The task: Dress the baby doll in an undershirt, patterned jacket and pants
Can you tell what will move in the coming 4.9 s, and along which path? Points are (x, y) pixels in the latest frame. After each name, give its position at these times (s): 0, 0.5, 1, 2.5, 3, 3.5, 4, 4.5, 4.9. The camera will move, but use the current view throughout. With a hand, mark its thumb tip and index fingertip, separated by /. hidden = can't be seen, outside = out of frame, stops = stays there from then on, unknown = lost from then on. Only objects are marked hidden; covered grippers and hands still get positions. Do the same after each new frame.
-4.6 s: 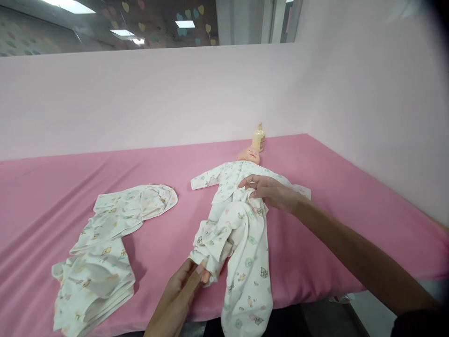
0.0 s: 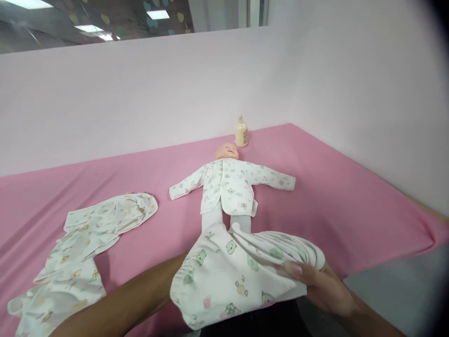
white patterned baby pants: (235, 271) (238, 259) (247, 269) hidden (264, 300) (266, 300) (263, 268) (262, 265) (267, 267)
right hand: (284, 263)/(259, 246) (285, 255)/(267, 249) (261, 270)/(234, 245) unknown

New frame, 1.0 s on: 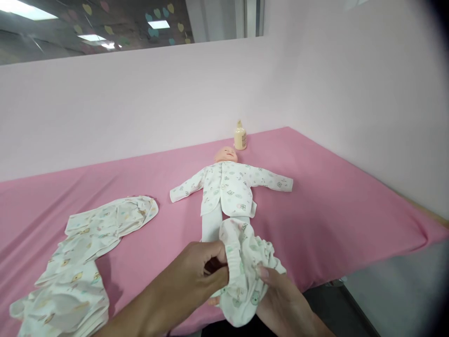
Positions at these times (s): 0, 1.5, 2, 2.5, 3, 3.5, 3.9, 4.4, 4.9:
white patterned baby pants: (246, 267) hidden (263, 298) (265, 298) (261, 267) (261, 264) (266, 265) (261, 257) (257, 255)
left hand: (228, 273)/(227, 287) (260, 214)/(251, 207) (261, 213)/(251, 204) (263, 219)/(250, 207) (267, 291)/(251, 233) (255, 289)/(273, 265) (255, 280)/(263, 259) (261, 274)/(264, 254) (261, 270)/(266, 248)

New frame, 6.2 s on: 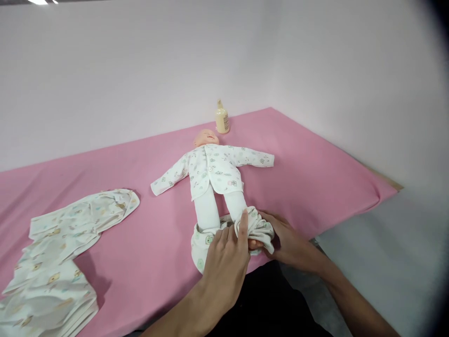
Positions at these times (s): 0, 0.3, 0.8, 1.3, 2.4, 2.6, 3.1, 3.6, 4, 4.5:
white patterned baby pants: (237, 232) (239, 228) (236, 232) (228, 244) (228, 226) (228, 226) (227, 226) (228, 229) (227, 225) (225, 220)
left hand: (237, 248)/(248, 212) (237, 242)/(242, 209) (229, 250)/(230, 216) (199, 238)/(193, 244) (194, 220)/(191, 217) (192, 226)/(188, 222) (186, 213)/(184, 216) (197, 227)/(187, 225) (192, 216)/(192, 223) (192, 194)/(183, 208)
right hand: (261, 245)/(253, 214) (258, 228)/(250, 209) (265, 208)/(253, 199) (251, 215)/(249, 220) (246, 186)/(248, 190) (247, 187)/(244, 185) (244, 186)/(251, 185) (243, 198)/(238, 196) (242, 194)/(244, 191) (239, 185)/(244, 190)

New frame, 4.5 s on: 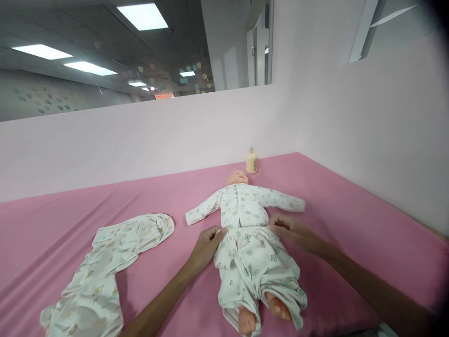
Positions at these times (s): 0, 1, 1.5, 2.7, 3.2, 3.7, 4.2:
white patterned baby jacket: (243, 204) (243, 204) (241, 203) (237, 198) (236, 193) (243, 192) (243, 192)
right hand: (272, 228)/(276, 235) (274, 222)/(270, 223) (251, 216)/(260, 216) (244, 205)/(246, 209) (246, 201)/(244, 197) (231, 227)/(243, 230) (230, 224)/(242, 229)

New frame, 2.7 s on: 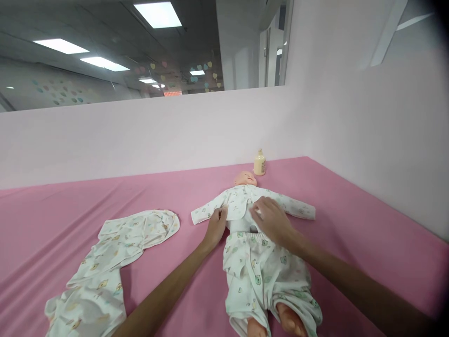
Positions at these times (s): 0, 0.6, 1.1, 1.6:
left hand: (227, 210)/(228, 214) (227, 204)/(224, 213) (231, 195)/(240, 197) (232, 187)/(248, 190)
right hand: (254, 208)/(256, 212) (256, 204)/(253, 200) (239, 230)/(253, 233) (240, 227)/(252, 233)

